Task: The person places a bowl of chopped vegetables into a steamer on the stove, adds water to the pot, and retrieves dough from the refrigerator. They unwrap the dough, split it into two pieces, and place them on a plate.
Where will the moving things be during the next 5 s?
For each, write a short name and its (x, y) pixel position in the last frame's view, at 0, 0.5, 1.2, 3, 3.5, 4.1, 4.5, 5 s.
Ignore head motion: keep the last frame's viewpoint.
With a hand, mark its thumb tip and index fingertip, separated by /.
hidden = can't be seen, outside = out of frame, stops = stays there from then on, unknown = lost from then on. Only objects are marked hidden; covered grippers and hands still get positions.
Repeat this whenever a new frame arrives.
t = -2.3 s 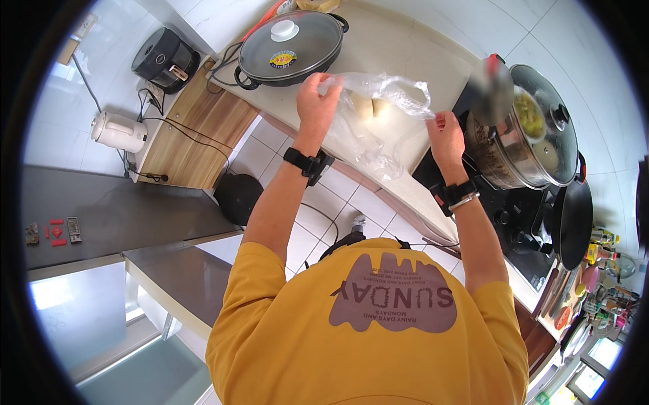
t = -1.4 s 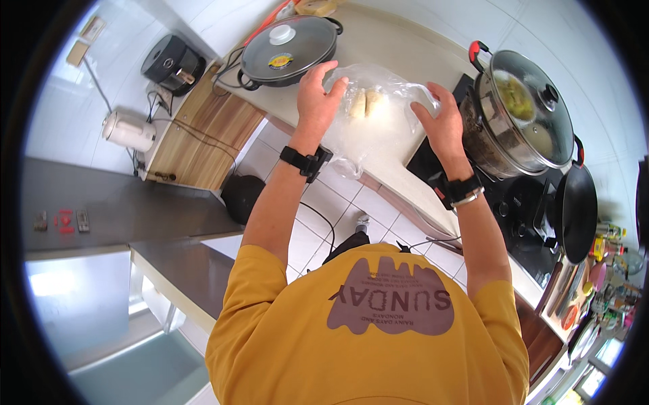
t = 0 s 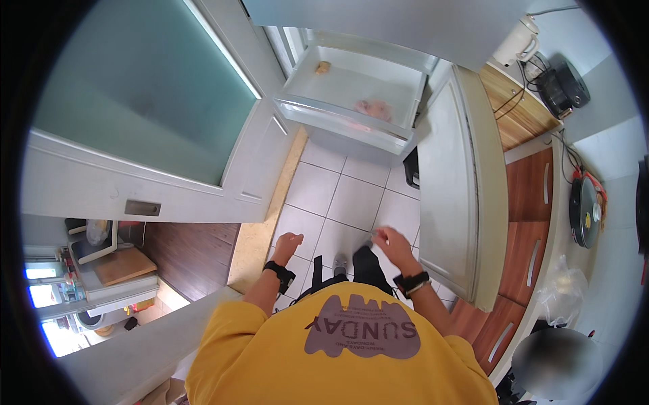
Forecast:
clear-fronted freezer drawer with bagged meat: (350, 96) (350, 96) (342, 98) hidden hidden (377, 92) (375, 78) (375, 78)
gray refrigerator door with white lining: (463, 182) (463, 182) (463, 182) (463, 182) (463, 182) (463, 182) (453, 193) (418, 182)
left hand: (302, 236)/(300, 244) (293, 203)/(294, 209) (316, 116)/(322, 124) (335, 123)/(344, 121) (347, 100)/(353, 101) (349, 61)/(359, 68) (356, 59)/(357, 74) (290, 97)/(296, 105)
right hand: (375, 239)/(379, 232) (395, 72)/(390, 73) (391, 59)/(388, 59) (361, 102)/(349, 105) (373, 77)/(360, 81) (390, 128)/(394, 121) (509, 253)/(515, 254) (429, 268)/(415, 267)

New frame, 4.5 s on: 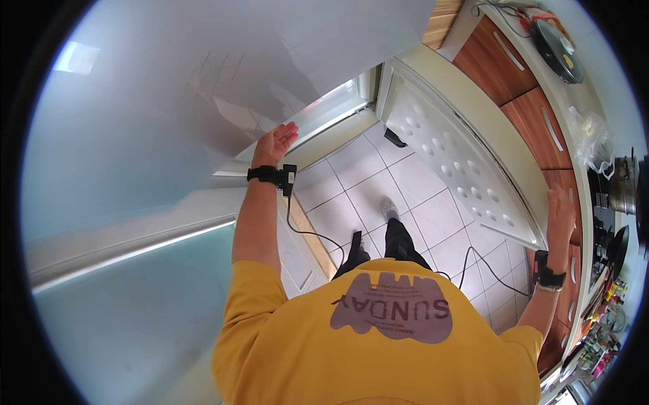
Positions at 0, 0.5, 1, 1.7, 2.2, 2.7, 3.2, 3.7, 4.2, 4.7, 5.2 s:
clear plastic bag: (591, 140) (591, 140) (591, 140) (591, 140) (591, 140) (591, 140) (582, 125) (580, 129) (585, 131) (581, 128) (587, 126)
gray refrigerator door with white lining: (467, 157) (441, 209) (316, 158) (288, 123) (279, 109) (279, 109) hidden hidden hidden hidden hidden
left hand: (271, 117)/(283, 124) (265, 215)/(274, 211) (209, 249)/(223, 226) (222, 170)/(199, 172) (517, 154)/(513, 148) (578, 156)/(579, 143) (569, 114)/(566, 95) (568, 114)/(571, 102) (576, 114)/(583, 109) (571, 112)/(576, 105) (578, 93)/(584, 87)
right hand: (554, 192)/(556, 183) (510, 271)/(496, 268) (468, 296)/(467, 294) (457, 319)/(452, 322) (521, 260)/(519, 258) (585, 149)/(588, 147) (585, 122)/(584, 121) (578, 123)/(579, 120) (580, 129)/(579, 133) (578, 114)/(581, 118) (582, 130)/(584, 129)

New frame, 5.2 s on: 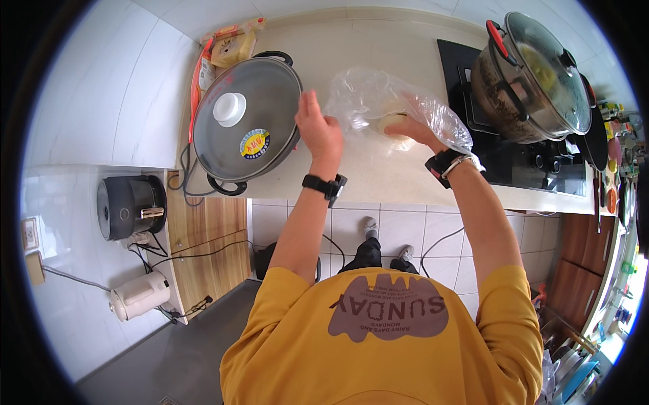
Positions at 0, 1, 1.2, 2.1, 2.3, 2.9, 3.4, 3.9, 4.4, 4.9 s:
clear plastic bag: (390, 109) (394, 112) (398, 138) (398, 138) (398, 138) hidden hidden hidden hidden hidden
round white dough bun: hidden (400, 124) (398, 173) (547, 325) (562, 319) (601, 301) (619, 279) (619, 265) (613, 268) (612, 271)
round white dough bun: hidden (419, 104) (431, 164) (549, 340) (562, 333) (602, 312) (618, 290) (617, 276) stops
left hand: (323, 116)/(314, 90) (393, 117)/(390, 115) (409, 176)/(390, 156) (536, 337)/(554, 308) (553, 329)/(568, 306) (593, 311)/(604, 297) (615, 287)/(620, 276) (624, 264)/(618, 258) (616, 269)/(611, 265) (615, 270)/(610, 270)
right hand: (391, 128)/(394, 108) (408, 108)/(407, 98) (418, 166)/(424, 144) (542, 336)/(547, 320) (558, 329)/(558, 319) (600, 308)/(598, 305) (617, 287)/(617, 285) (619, 278)/(613, 280) (615, 272)/(609, 274) (614, 275)/(610, 277)

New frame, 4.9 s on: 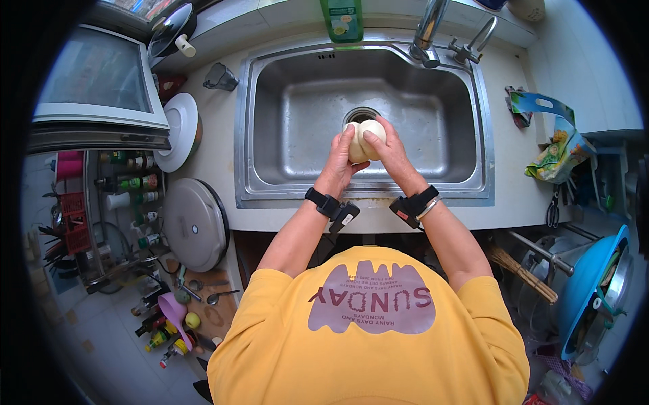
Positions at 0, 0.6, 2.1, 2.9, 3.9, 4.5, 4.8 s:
round white dough bun: (356, 143) (357, 132) (333, 129) (348, 124) (344, 141) (249, 248) (228, 312)
round white dough bun: (372, 139) (393, 136) (406, 102) (392, 115) (386, 121) (256, 260) (224, 326)
left hand: (350, 125)/(357, 129) (366, 153)/(350, 111) (351, 133)/(333, 118) (317, 112)/(347, 112) (325, 137)/(337, 124) (231, 258)/(242, 230) (216, 322)/(219, 297)
right hand: (365, 134)/(380, 118) (382, 166)/(400, 111) (405, 105)/(394, 95) (420, 100)/(404, 99) (402, 112)/(389, 111) (270, 227)/(273, 207) (239, 298)/(244, 278)

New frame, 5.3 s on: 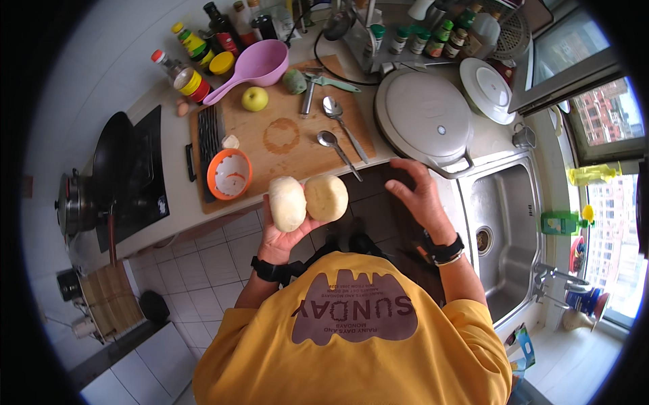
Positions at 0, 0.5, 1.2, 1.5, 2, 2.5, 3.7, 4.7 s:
round white dough bun: (287, 204) (295, 188) (392, 131) (421, 117) (417, 115) (414, 132) hidden hidden
round white dough bun: (326, 197) (355, 179) (440, 140) (457, 127) (464, 125) (464, 125) hidden hidden
round gray electric griddle lid: (424, 118) (433, 101) (427, 74) (420, 73) (427, 80) (433, 95) (427, 112) (427, 112)
left hand: (264, 191)/(302, 179) (281, 175)/(312, 166) (379, 117)/(402, 120) (420, 102)/(423, 105) (421, 102)/(413, 101) (419, 127)/(411, 114) (264, 223)/(297, 224) (234, 330)/(238, 333)
right hand: (392, 188)/(396, 166) (480, 142)/(482, 132) (486, 72)/(483, 60) (486, 74)/(486, 63) (478, 84)/(477, 70) (475, 127)/(477, 115) (347, 240)/(342, 224) (274, 237)/(282, 234)

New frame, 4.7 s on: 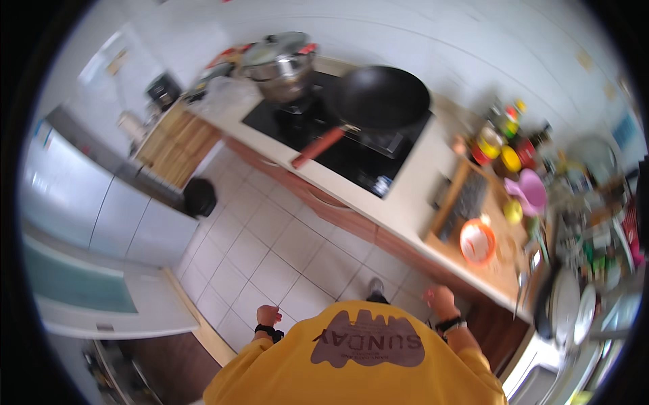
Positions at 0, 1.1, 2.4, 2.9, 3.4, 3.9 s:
clear plastic bag: (228, 98) (228, 98) (228, 97) (227, 126) (241, 130) (227, 169)
left hand: (279, 309)/(277, 314) (223, 178)/(216, 181) (197, 92)/(202, 94) (194, 120)/(200, 120) (223, 106)/(234, 110) (228, 141)/(237, 152)
right hand: (420, 295)/(425, 297) (351, 250)/(353, 245) (239, 94)/(252, 80) (255, 120)/(267, 130) (246, 116)/(254, 119) (223, 153)/(232, 151)

